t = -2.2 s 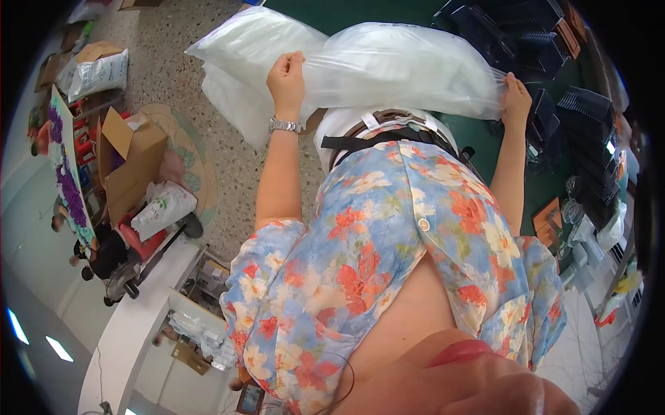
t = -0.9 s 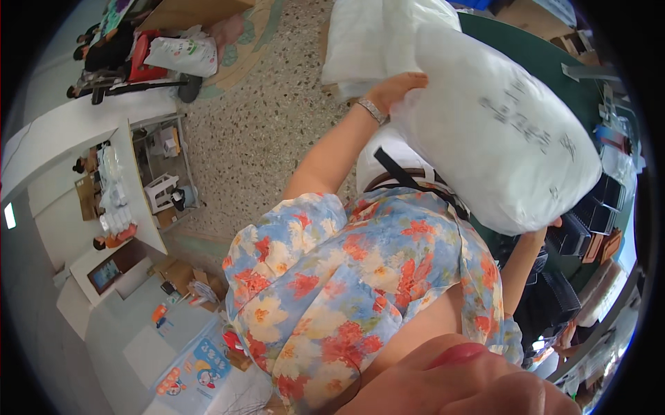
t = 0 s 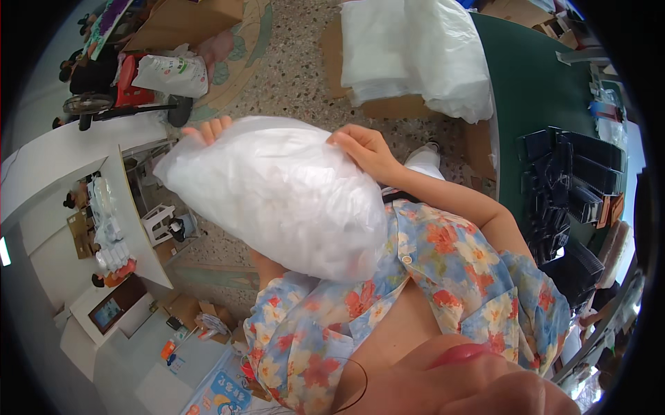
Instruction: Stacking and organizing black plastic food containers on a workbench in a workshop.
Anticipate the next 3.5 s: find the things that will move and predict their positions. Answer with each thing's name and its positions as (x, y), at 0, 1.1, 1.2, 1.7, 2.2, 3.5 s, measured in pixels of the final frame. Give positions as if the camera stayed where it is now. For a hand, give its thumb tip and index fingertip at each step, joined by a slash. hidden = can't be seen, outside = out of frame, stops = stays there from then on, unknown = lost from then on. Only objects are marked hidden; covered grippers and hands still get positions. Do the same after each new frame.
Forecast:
white plastic bag bundle: (281, 197) (378, 86) (382, 99) (380, 163) (410, 197) (354, 234)
left hand: (185, 133)/(208, 145) (363, 95)/(354, 79) (372, 104)/(361, 86) (372, 164)/(366, 147) (403, 225)/(420, 211) (317, 244)/(309, 229)
right hand: (338, 138)/(329, 146) (417, 110)/(429, 101) (419, 127)/(436, 117) (427, 197)/(442, 179) (440, 211)/(459, 206) (350, 256)/(352, 246)

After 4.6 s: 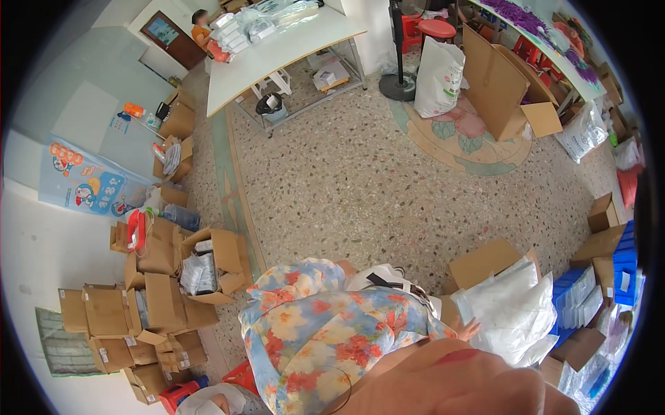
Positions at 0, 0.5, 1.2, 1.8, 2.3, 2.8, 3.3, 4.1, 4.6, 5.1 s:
left hand: (351, 274)/(348, 274) (348, 299)/(350, 301) (333, 360)/(334, 358) (369, 399)/(372, 401) (428, 407)/(434, 400) (412, 414)/(417, 408) outside outside outside outside
right hand: (458, 318)/(476, 319) (443, 337)/(456, 337) (425, 328)/(433, 329) (395, 315)/(403, 308) (352, 339)/(358, 328) (342, 407)/(342, 399) outside outside outside outside

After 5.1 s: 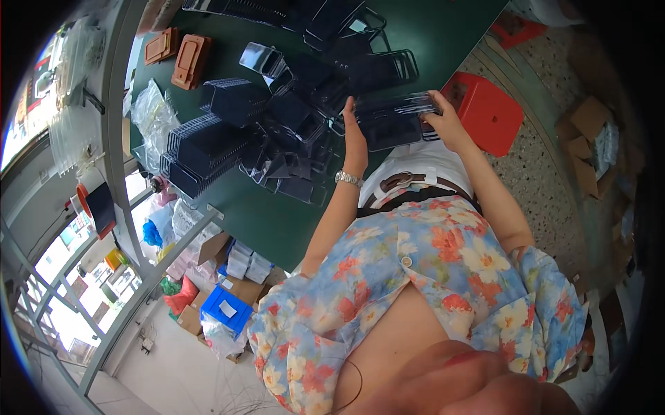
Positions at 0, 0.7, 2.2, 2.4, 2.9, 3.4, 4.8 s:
stack of dark plastic cases: (395, 120) (350, 130) (357, 152) (359, 155) (361, 157) (356, 169) (364, 191)
left hand: (341, 110)/(359, 100) (304, 112)/(316, 125) (317, 144)/(307, 128) (328, 154)/(313, 139) (354, 157)/(302, 141) (324, 194)/(308, 164) (325, 200)/(296, 179)
right hand: (422, 115)/(417, 96) (378, 112)/(379, 107) (392, 147)/(388, 117) (393, 143)/(390, 107) (394, 150)/(387, 108) (385, 163)/(383, 118) (407, 225)/(390, 120)

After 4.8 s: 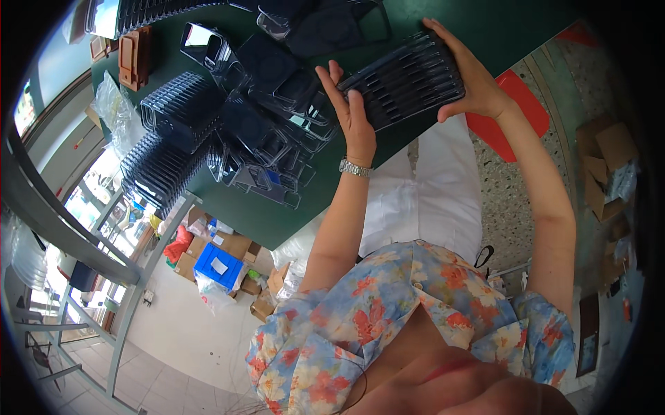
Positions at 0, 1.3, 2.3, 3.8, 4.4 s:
stack of dark plastic cases: (403, 82) (366, 87) (394, 38) (368, 37) (466, 116)
left hand: (353, 90)/(317, 69) (337, 98)/(333, 65) (368, 13)/outside (336, 18)/(341, 9) (384, 77)/(407, 47)
right hand: (440, 126)/(434, 21) (373, 99)/(399, 66) (431, 46)/(432, 38) (407, 53)/(431, 44) (513, 206)/(541, 127)

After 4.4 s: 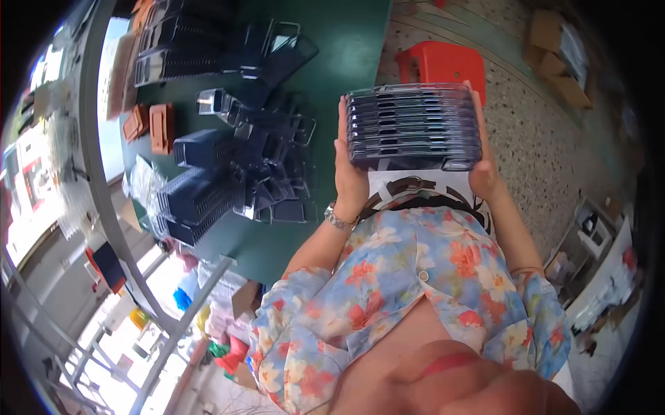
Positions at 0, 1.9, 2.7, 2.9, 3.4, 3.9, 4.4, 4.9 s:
stack of dark plastic cases: (412, 128) (285, 15) stops
stack of dark plastic cases: (221, 105) (221, 105) (249, 104) (253, 104) (270, 118) (264, 106) (283, 78) (298, 96)
left hand: (337, 136)/(344, 103) (449, 16)/(389, 8) (222, 69)/(216, 61) (216, 92)/(218, 95) (250, 99)/(252, 105) (238, 89)/(240, 98) (258, 94)/(279, 106) (267, 114)/(282, 121)
right hand: (491, 168)/(474, 90) (309, 81)/(305, 88) (271, 65)/(277, 63) (275, 98)/(285, 99) (286, 122)/(294, 132) (290, 113)/(291, 114) (287, 54)/(281, 48) (305, 70)/(299, 65)

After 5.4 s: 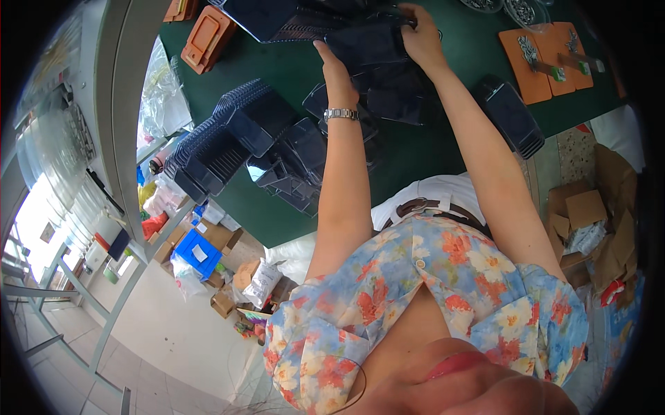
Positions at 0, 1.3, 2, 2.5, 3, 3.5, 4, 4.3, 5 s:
stack of dark plastic cases: (369, 46) (373, 76) (378, 55) (371, 79) (428, 143) (412, 140) (411, 151) stops
left hand: (298, 53)/(318, 54) (319, 61)/(334, 65) (327, 29)/(332, 31) (336, 79)/(319, 58) (377, 164)/(363, 97) (372, 167)/(337, 92) (360, 205)/(330, 120) (361, 211)/(329, 128) (370, 175)/(326, 130)
right hand: (377, 33)/(390, 9) (404, 67)/(402, 61) (411, 58)/(417, 45) (407, 84)/(422, 48) (469, 171)/(479, 110) (441, 202)/(482, 105) (460, 215)/(472, 107) (468, 214)/(473, 105) (448, 160)/(497, 119)

